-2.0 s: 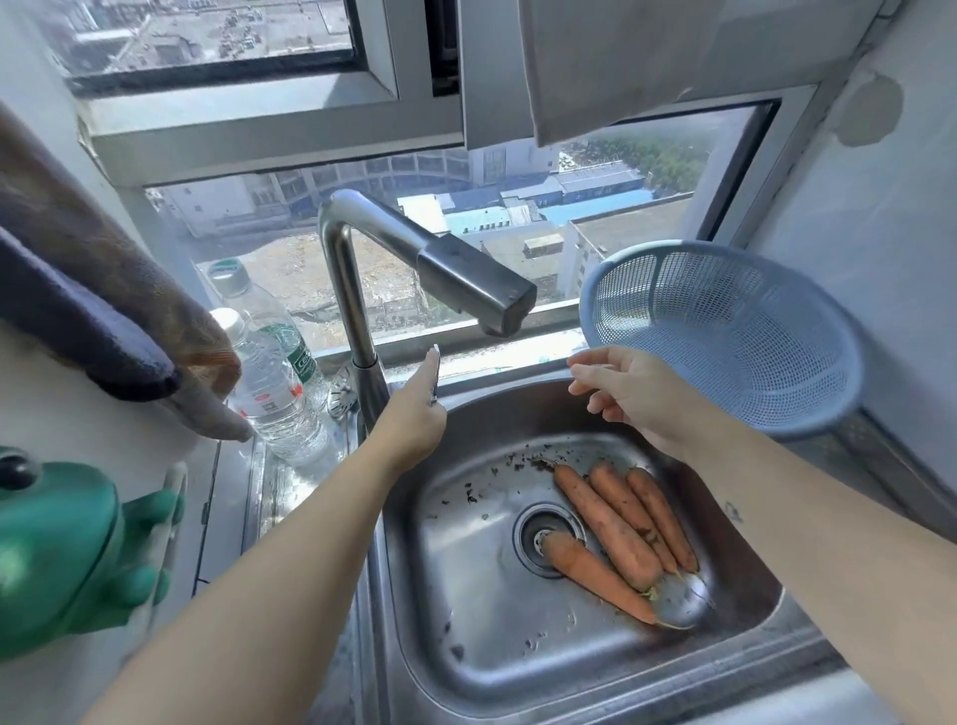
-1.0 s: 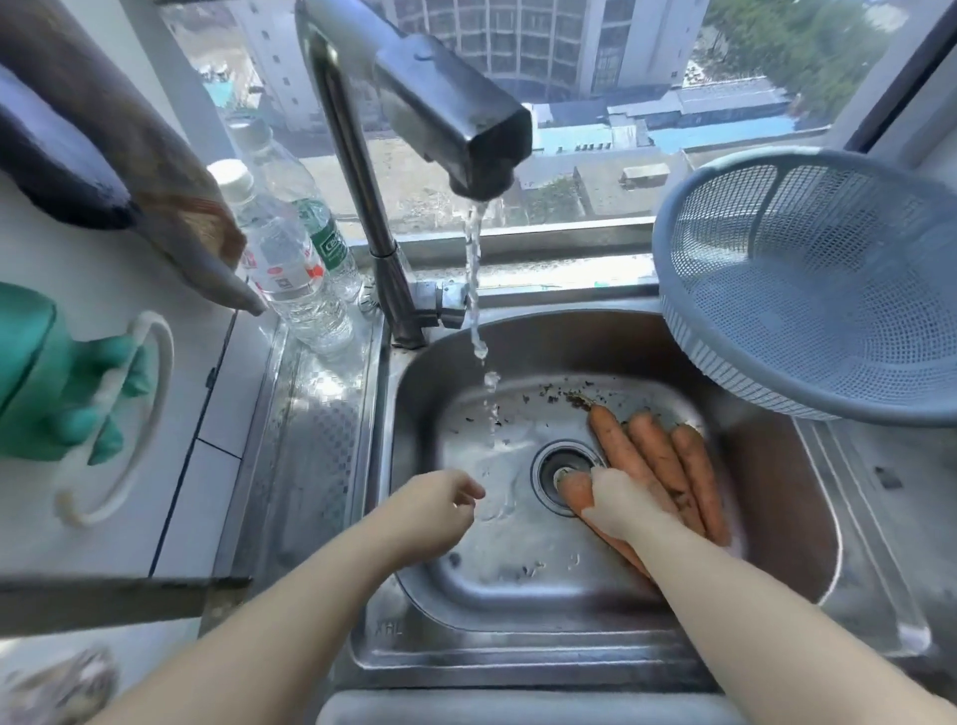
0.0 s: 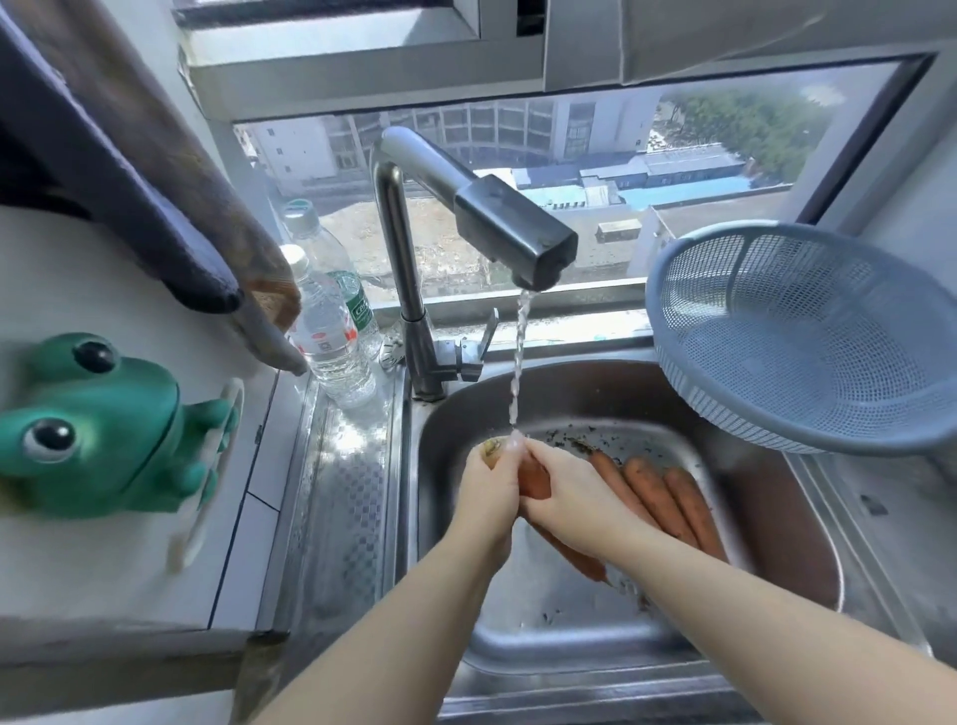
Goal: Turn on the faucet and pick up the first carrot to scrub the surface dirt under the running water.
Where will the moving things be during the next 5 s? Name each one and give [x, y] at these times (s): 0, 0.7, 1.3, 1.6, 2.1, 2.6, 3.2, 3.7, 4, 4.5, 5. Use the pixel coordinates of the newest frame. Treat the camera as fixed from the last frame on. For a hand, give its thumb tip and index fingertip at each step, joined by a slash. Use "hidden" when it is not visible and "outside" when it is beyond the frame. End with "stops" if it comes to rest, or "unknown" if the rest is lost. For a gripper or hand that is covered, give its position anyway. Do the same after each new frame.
large orange carrot: [541, 501] [552, 528] [537, 519] [543, 517] [544, 509] [536, 501] [536, 480] [539, 500] [536, 495] [549, 498] [544, 503]
left hand: [518, 434]/[524, 448] [518, 451]/[522, 460] [490, 458]/[498, 458] [509, 449]/[515, 458] [504, 447]/[517, 455] [503, 418]/[515, 436] [510, 440]/[519, 443] [534, 461]/[489, 440] [488, 433]/[503, 443] [513, 441]/[511, 438] [514, 462]/[499, 442]
right hand: [507, 494]/[495, 446] [550, 567]/[554, 559] [537, 564]/[545, 553] [544, 558]/[551, 551] [558, 543]/[560, 538] [534, 536]/[538, 532] [548, 509]/[555, 489] [559, 524]/[555, 495] [554, 516]/[550, 493] [567, 527]/[571, 502] [560, 532]/[561, 506]

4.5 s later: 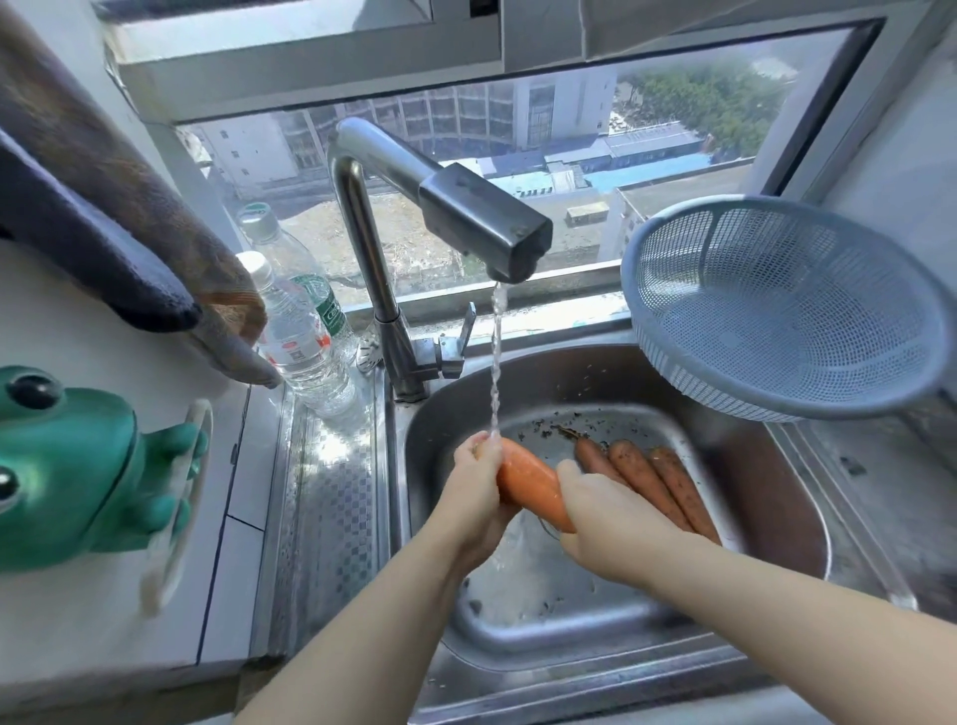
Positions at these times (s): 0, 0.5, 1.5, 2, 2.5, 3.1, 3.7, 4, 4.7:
left hand: [500, 436]/[498, 433] [503, 457]/[486, 437] [488, 421]/[516, 421] [502, 437]/[518, 433] [493, 445]/[519, 445] [494, 461]/[511, 442] [494, 460]/[508, 435] [497, 453]/[514, 428] [501, 457]/[517, 439]
right hand: [561, 517]/[563, 492] [555, 524]/[554, 497] [566, 523]/[565, 506] [570, 521]/[561, 494] [572, 525]/[558, 507] [564, 514]/[561, 497] [567, 507]/[563, 485] [571, 508]/[567, 484] [580, 511]/[571, 487]

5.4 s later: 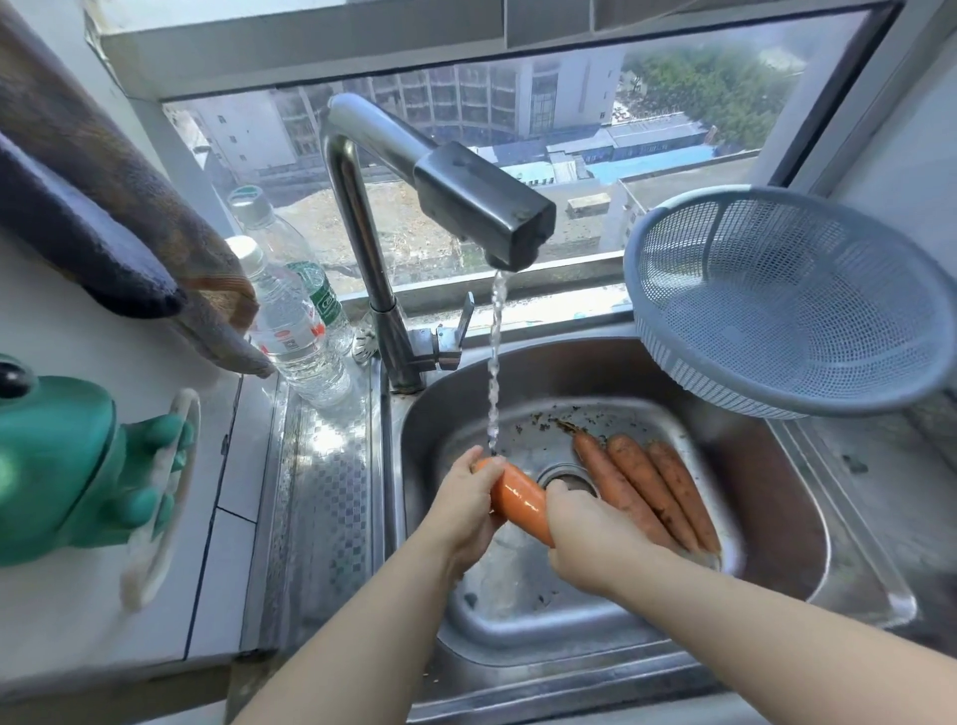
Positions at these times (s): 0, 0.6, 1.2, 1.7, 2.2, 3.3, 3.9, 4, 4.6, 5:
large orange carrot: [531, 510] [517, 505] [527, 502] [518, 496] [535, 502] [538, 500] [516, 473] [513, 484] [463, 480] [468, 479]
left hand: [502, 462]/[496, 454] [495, 454]/[473, 425] [499, 448]/[494, 426] [487, 445]/[480, 430] [493, 437]/[484, 415] [505, 456]/[485, 417] [481, 445]/[478, 436] [500, 469]/[496, 458] [465, 488]/[452, 488] [481, 489]/[460, 501]
right hand: [556, 539]/[548, 509] [514, 541]/[516, 527] [536, 537]/[527, 519] [548, 506]/[529, 481] [524, 544]/[526, 524] [551, 537]/[545, 521] [524, 487]/[523, 470] [525, 486]/[545, 485] [492, 443]/[492, 447] [479, 459]/[465, 462]

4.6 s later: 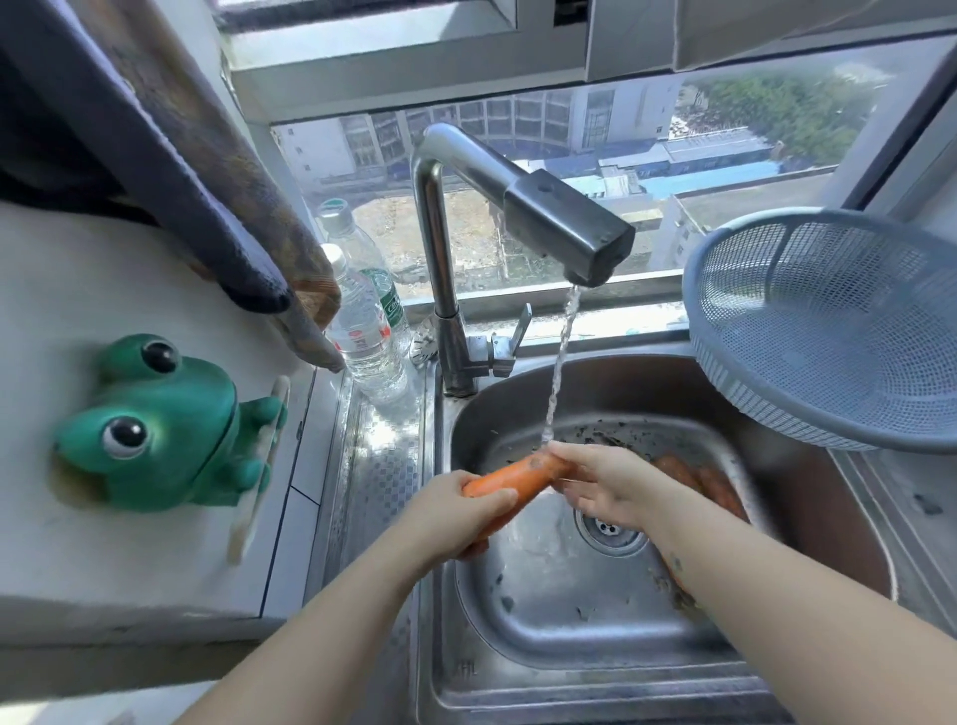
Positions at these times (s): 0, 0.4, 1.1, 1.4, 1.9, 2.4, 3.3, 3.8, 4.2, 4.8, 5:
large orange carrot: [511, 483] [516, 482] [521, 489] [528, 491] [522, 494] [528, 498] [535, 504] [527, 509] [527, 502] [533, 498] [524, 503]
left hand: [514, 490]/[500, 489] [530, 492]/[508, 503] [536, 500]/[517, 498] [546, 504]/[527, 501] [513, 474]/[541, 532] [546, 498]/[548, 513] [549, 513]/[546, 521] [542, 519]/[536, 525] [542, 510]/[537, 515] [551, 511]/[543, 514] [541, 513]/[535, 519]
right hand: [541, 450]/[540, 454] [528, 464]/[514, 466] [520, 453]/[521, 467] [557, 432]/[540, 455] [513, 448]/[534, 437] [537, 432]/[537, 434] [538, 441]/[542, 430] [532, 459]/[536, 442] [541, 452]/[537, 437] [537, 439]/[548, 432] [536, 452]/[542, 424]

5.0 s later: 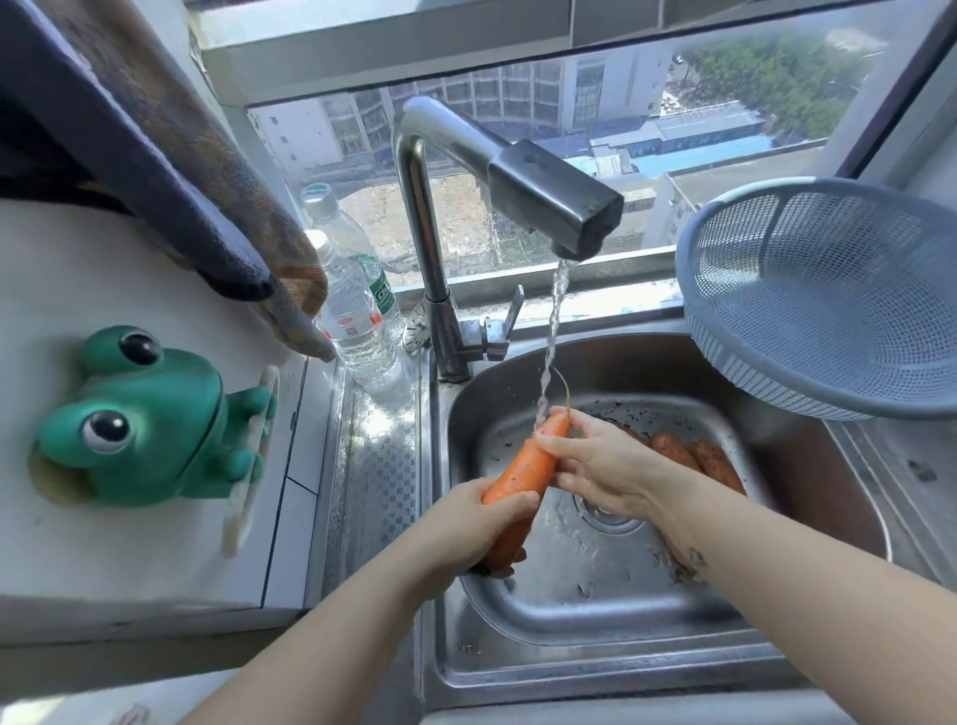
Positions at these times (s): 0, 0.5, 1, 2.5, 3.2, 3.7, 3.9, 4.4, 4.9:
large orange carrot: [522, 486] [522, 478] [540, 479] [538, 451] [535, 434] [524, 441] [524, 454] [528, 464] [533, 459]
left hand: [538, 494]/[533, 501] [538, 493]/[531, 495] [557, 505]/[537, 485] [559, 483]/[554, 473] [567, 496]/[549, 440] [562, 460]/[550, 456] [526, 424]/[542, 461] [547, 465]/[541, 466] [549, 456]/[545, 459]
right hand: [532, 435]/[537, 406] [525, 440]/[528, 407] [531, 423]/[550, 413] [525, 415]/[568, 370] [533, 402]/[562, 353] [484, 461]/[509, 398] [532, 409]/[518, 405] [541, 404]/[548, 383] [541, 399]/[553, 379]

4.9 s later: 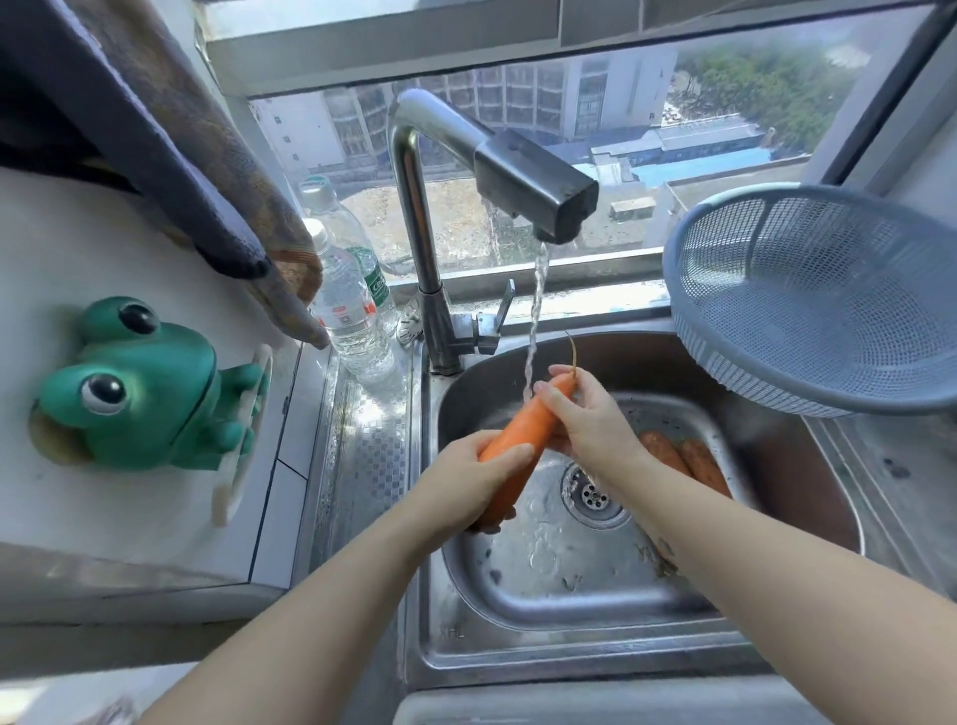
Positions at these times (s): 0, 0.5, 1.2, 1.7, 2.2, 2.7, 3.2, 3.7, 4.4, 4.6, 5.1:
large orange carrot: [519, 447] [516, 455] [526, 460] [526, 454] [540, 464] [550, 470] [534, 471] [526, 471] [533, 472] [530, 474] [523, 466]
left hand: [533, 443]/[530, 447] [545, 430]/[519, 462] [522, 417]/[531, 448] [519, 406]/[529, 445] [542, 416]/[563, 445] [560, 416]/[584, 433] [536, 391]/[568, 432] [533, 381]/[563, 412] [543, 407]/[561, 399] [536, 421]/[558, 430] [539, 409]/[563, 411]
right hand: [528, 388]/[540, 371] [521, 396]/[524, 371] [521, 409]/[513, 370] [512, 401]/[524, 364] [563, 347]/[533, 375] [560, 348]/[532, 376] [519, 372]/[517, 371] [524, 377]/[512, 366] [527, 385]/[512, 380] [524, 390]/[505, 382] [519, 418]/[510, 381]

